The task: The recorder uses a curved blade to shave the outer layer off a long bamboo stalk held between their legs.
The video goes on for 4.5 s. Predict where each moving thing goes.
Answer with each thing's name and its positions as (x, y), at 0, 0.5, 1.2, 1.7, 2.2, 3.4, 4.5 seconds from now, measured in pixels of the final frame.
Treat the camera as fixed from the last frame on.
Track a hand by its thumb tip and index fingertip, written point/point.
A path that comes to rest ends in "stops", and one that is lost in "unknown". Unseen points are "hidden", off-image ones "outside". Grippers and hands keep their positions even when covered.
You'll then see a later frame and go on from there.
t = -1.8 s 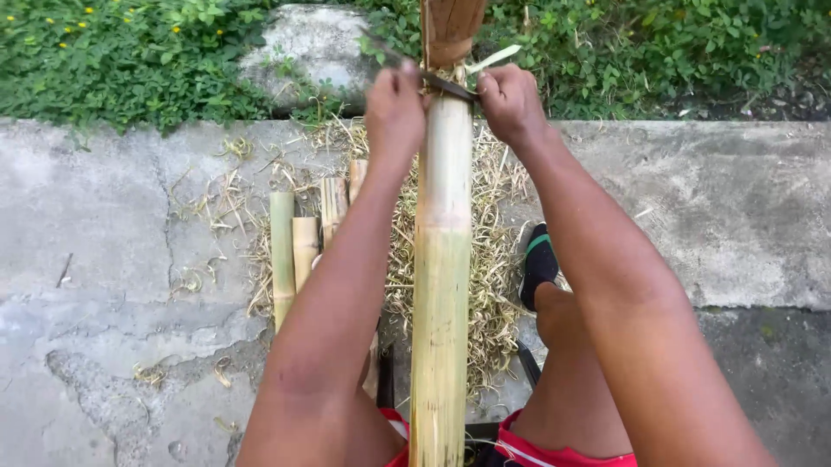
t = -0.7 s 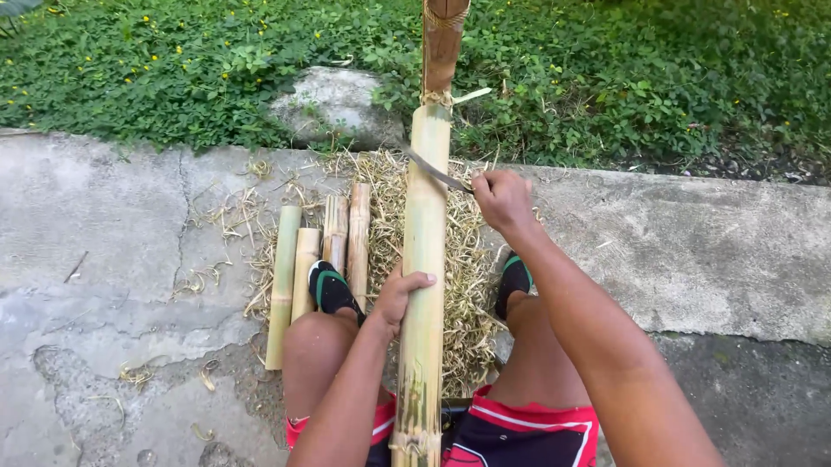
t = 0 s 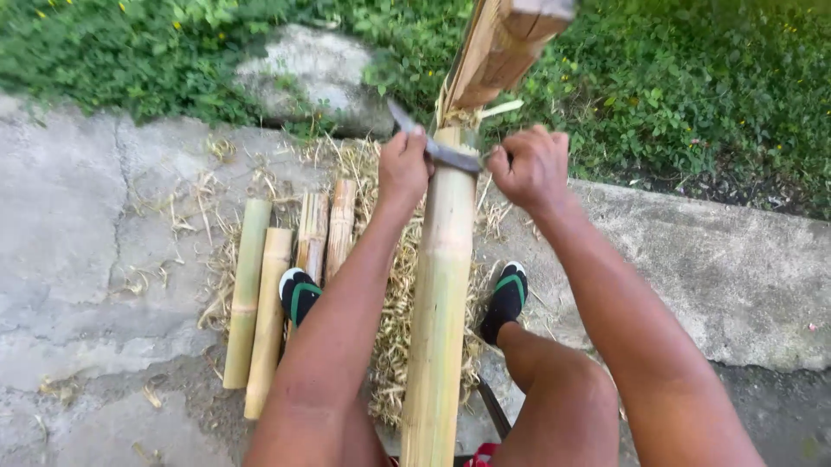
curved metal blade: (445, 154) (444, 153) (461, 119) (451, 148) (458, 117) (459, 144) (481, 138)
long bamboo stalk: (440, 301) (440, 301) (440, 301) (440, 301) (440, 301) (440, 301) (428, 321)
left hand: (421, 122)/(430, 145) (415, 127)/(428, 147) (436, 88)/(444, 115) (422, 117)/(433, 142) (420, 82)/(423, 104) (434, 108)/(439, 138) (474, 296)/(409, 241)
right hand: (498, 147)/(506, 153) (496, 140)/(506, 149) (508, 122)/(511, 135) (500, 142)/(505, 151) (498, 116)/(498, 123) (500, 147)/(498, 162) (519, 144)/(516, 171)

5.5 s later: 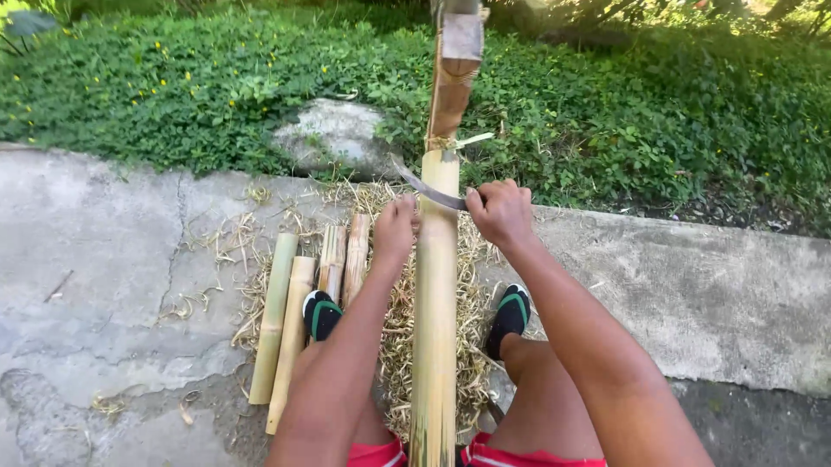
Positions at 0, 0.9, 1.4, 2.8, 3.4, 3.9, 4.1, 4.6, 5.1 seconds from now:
curved metal blade: (436, 196) (420, 160) (423, 134) (420, 158) (422, 170) (426, 153) (430, 144) (432, 155) (446, 147)
left hand: (411, 199)/(414, 211) (394, 143)/(407, 161) (389, 110)/(403, 128) (391, 126)/(404, 146) (395, 138)/(405, 163) (401, 116)/(409, 140) (403, 110)/(411, 135) (408, 119)/(416, 142) (457, 242)/(408, 217)
right hand: (471, 192)/(479, 202) (460, 148)/(469, 153) (458, 123)/(463, 130) (458, 143)/(466, 153) (459, 165)/(464, 175) (464, 150)/(469, 165) (469, 145)/(470, 161) (469, 151)/(472, 163) (482, 147)/(484, 172)

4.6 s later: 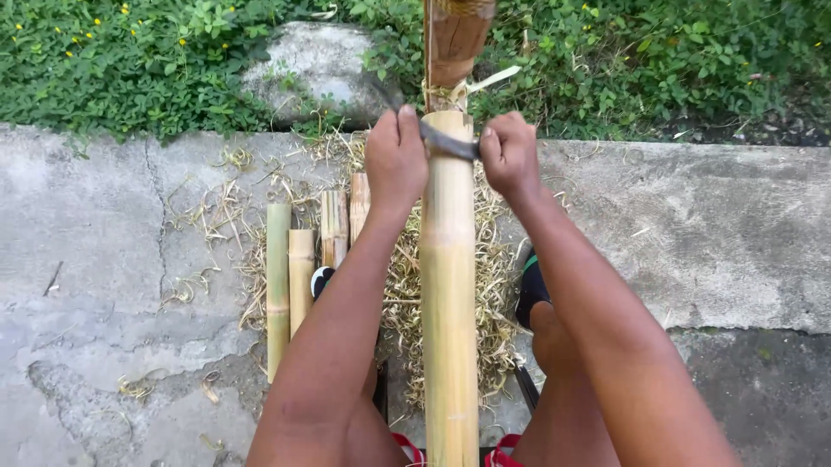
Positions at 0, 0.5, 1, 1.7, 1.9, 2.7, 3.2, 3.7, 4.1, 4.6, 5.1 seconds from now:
curved metal blade: (441, 140) (461, 122) (500, 187) (448, 139) (446, 99) (442, 138) (442, 101) (441, 116) (441, 127) (449, 155) (457, 182)
long bamboo stalk: (449, 292) (454, 313) (455, 320) (458, 296) (458, 296) (458, 296) (458, 296) (458, 296) (458, 296) (461, 318) (456, 317)
left hand: (406, 102)/(419, 130) (473, 263)/(414, 223) (468, 310)/(459, 284) (417, 124)/(432, 142) (409, 90)/(427, 107) (407, 120)/(420, 137) (402, 80)/(413, 104) (402, 88)/(412, 109) (402, 103)/(415, 118) (496, 313)/(428, 249) (468, 297)/(458, 261)
right hand: (490, 128)/(494, 142) (507, 122)/(509, 151) (545, 206)/(546, 222) (504, 131)/(513, 136) (500, 100)/(511, 109) (494, 123)/(505, 134) (486, 88)/(489, 95) (487, 105)/(495, 113) (488, 111)/(492, 119) (495, 159)/(499, 165) (503, 183)/(513, 189)

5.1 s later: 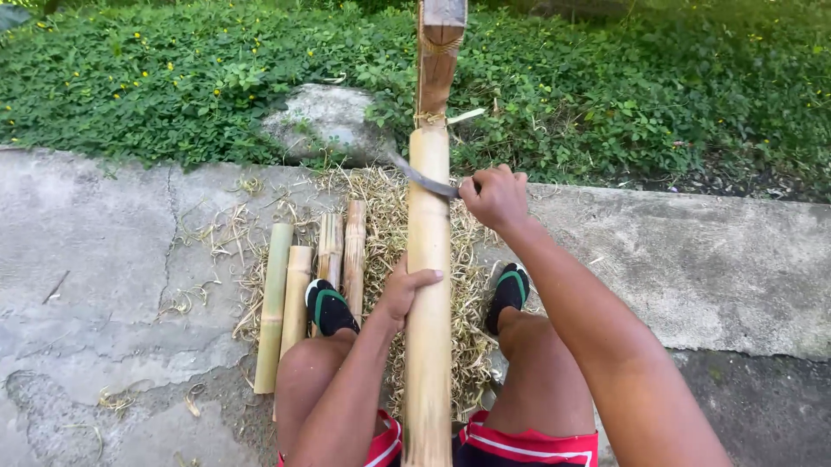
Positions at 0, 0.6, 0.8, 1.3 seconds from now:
curved metal blade: (430, 184) (427, 155) (425, 131) (425, 134)
long bamboo stalk: (428, 298) (440, 280) stops
left hand: (438, 269)/(430, 248) (404, 136)/(416, 154) (400, 112)/(412, 130) (398, 118)/(413, 133)
right hand: (465, 183)/(473, 192) (462, 142)/(474, 148) (460, 119)/(471, 128) (459, 120)/(469, 128)

